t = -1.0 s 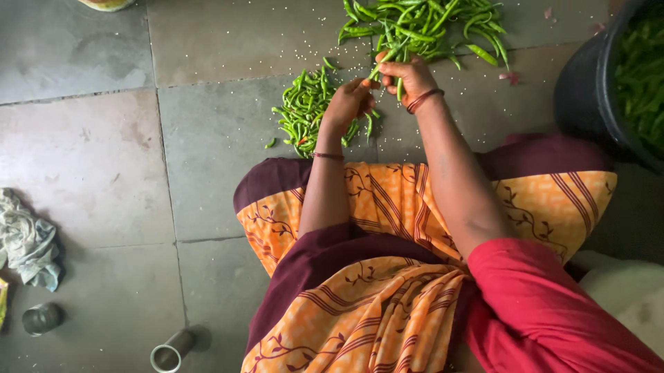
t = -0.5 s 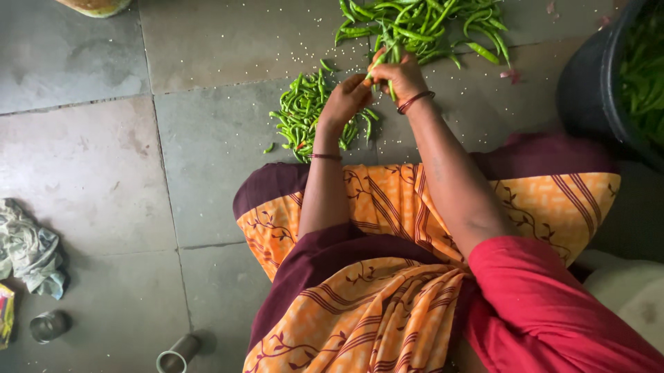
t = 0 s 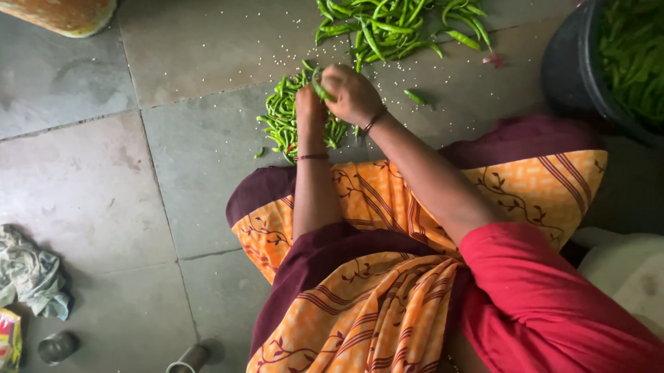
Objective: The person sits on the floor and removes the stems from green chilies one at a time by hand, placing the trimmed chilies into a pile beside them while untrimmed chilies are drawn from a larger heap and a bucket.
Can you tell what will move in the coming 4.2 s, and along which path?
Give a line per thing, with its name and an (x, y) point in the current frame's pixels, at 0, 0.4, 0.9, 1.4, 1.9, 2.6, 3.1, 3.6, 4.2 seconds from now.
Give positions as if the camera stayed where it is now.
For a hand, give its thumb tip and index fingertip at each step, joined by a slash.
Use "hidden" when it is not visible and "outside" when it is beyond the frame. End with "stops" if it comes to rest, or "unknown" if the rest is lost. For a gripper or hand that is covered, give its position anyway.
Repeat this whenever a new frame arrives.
handful of green chilies: (323, 87) (381, 53) (405, 46) (361, 70) (340, 69) hidden hidden hidden hidden
left hand: (319, 74)/(331, 81) (328, 65)/(333, 67) (329, 71)/(333, 70) (350, 79)/(357, 82) (324, 78)/(326, 82) (314, 80)/(313, 77) (321, 73)/(317, 69) (331, 72)/(330, 67) (406, 94)/(417, 90)
right hand: (327, 87)/(330, 86) (362, 39)/(366, 37) (392, 52)/(397, 45) (351, 66)/(351, 60) (330, 76)/(334, 70) unknown

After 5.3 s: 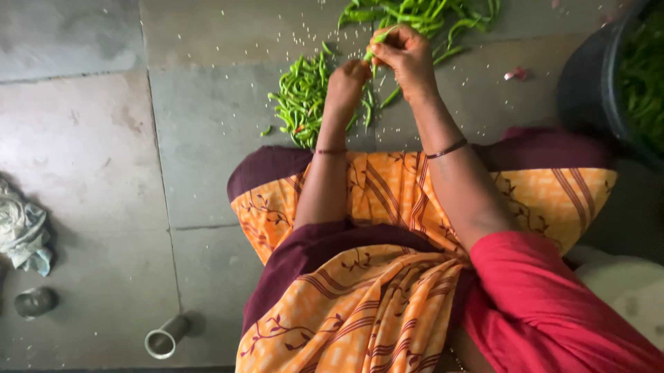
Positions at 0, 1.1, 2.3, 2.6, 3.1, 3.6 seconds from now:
small bunch of green chilies: (377, 44) (375, 85) (380, 65) (382, 59) stops
left hand: (360, 67)/(367, 77) (354, 84)/(345, 78) (331, 68)/(332, 67) (355, 68)/(359, 56) (358, 62)/(362, 69) (362, 68)/(367, 69)
right hand: (372, 48)/(373, 39) (376, 95)/(364, 82) (389, 93)/(385, 81) (373, 72)/(374, 65) (368, 55)/(376, 46) (375, 47)/(381, 42)

